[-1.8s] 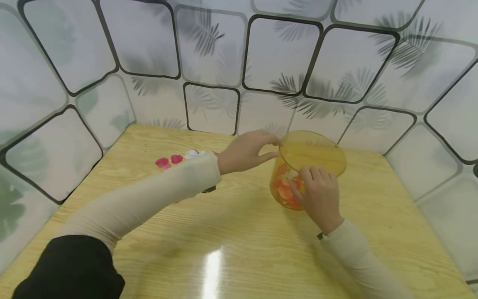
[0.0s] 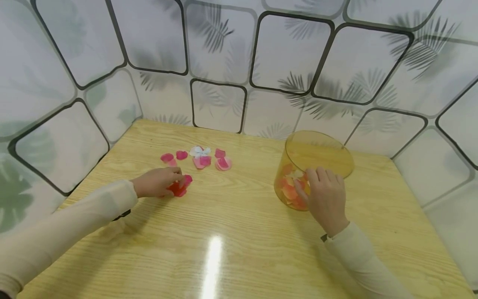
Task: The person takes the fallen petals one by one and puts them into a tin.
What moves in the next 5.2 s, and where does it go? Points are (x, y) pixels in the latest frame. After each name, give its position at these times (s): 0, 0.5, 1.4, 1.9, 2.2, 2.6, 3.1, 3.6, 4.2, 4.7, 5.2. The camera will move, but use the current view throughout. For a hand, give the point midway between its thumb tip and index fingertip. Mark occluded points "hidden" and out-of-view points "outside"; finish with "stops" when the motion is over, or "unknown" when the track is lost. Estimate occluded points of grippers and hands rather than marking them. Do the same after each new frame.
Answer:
red petal: (177, 189) (173, 179) (175, 160) (178, 161) (181, 159) (222, 150) (296, 145) hidden hidden hidden hidden
rose-pink petal: hidden hidden (183, 171) (194, 182) (194, 182) (194, 182) (194, 182) (194, 182) (194, 182) (194, 182) (199, 181)
left hand: (177, 193) (176, 188) (181, 166) (183, 166) (186, 165) (226, 156) (297, 150) (305, 152) (243, 166) (195, 179) (198, 181)

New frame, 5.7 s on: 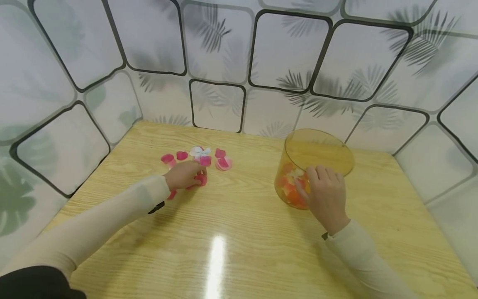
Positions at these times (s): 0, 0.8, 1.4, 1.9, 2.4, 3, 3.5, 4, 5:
rose-pink petal: (202, 179) (213, 156) (283, 144) (311, 149) (303, 167) stops
left hand: (203, 181) (215, 161) (284, 146) (312, 150) (311, 143) (232, 149) (206, 157) (224, 161) (225, 159)

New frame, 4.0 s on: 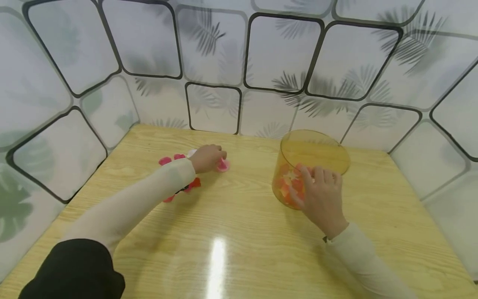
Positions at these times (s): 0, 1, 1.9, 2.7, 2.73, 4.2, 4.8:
small magenta petal: (222, 165) (223, 160) (288, 138) hidden hidden hidden hidden
left hand: (221, 162) (222, 161) (290, 143) (268, 144) (264, 145) (198, 184) (199, 182)

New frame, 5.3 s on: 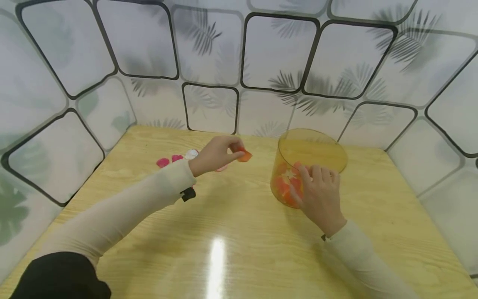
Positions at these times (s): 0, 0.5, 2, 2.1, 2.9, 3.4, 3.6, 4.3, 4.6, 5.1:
orange-red petal: (244, 155) (286, 149) hidden hidden hidden hidden hidden hidden hidden hidden
pale pink petal: (219, 166) (219, 166) (219, 166) (219, 166) (217, 165) (219, 161) (229, 153) (297, 145) hidden hidden
left hand: (244, 155) (284, 148) (221, 159) (221, 160) (218, 163) (216, 156) (226, 148) (290, 141) (293, 138) (244, 142)

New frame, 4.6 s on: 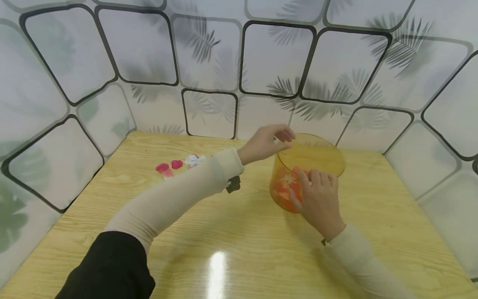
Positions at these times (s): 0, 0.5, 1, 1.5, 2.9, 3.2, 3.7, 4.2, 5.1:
pale pink petal: (216, 171) (216, 171) (216, 171) (219, 170) (240, 140) (281, 139) hidden hidden hidden
left hand: (291, 142) (243, 147) (219, 170) (221, 170) (241, 143) (277, 136) (313, 153) (285, 150) (200, 165)

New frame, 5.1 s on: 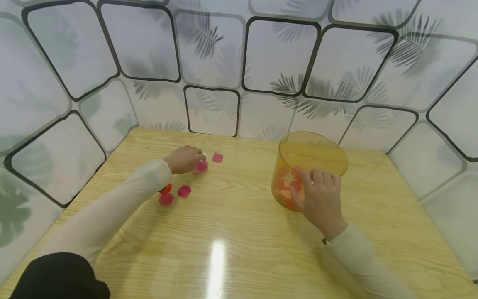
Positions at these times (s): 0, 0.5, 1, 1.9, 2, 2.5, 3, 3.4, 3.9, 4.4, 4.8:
magenta petal: (202, 166) (203, 167) (206, 166) (270, 134) (280, 135) hidden hidden hidden hidden hidden hidden
left hand: (201, 163) (204, 166) (202, 165) (264, 138) (274, 138) (289, 149) (235, 162) (194, 184) (187, 191) (190, 185) (187, 184)

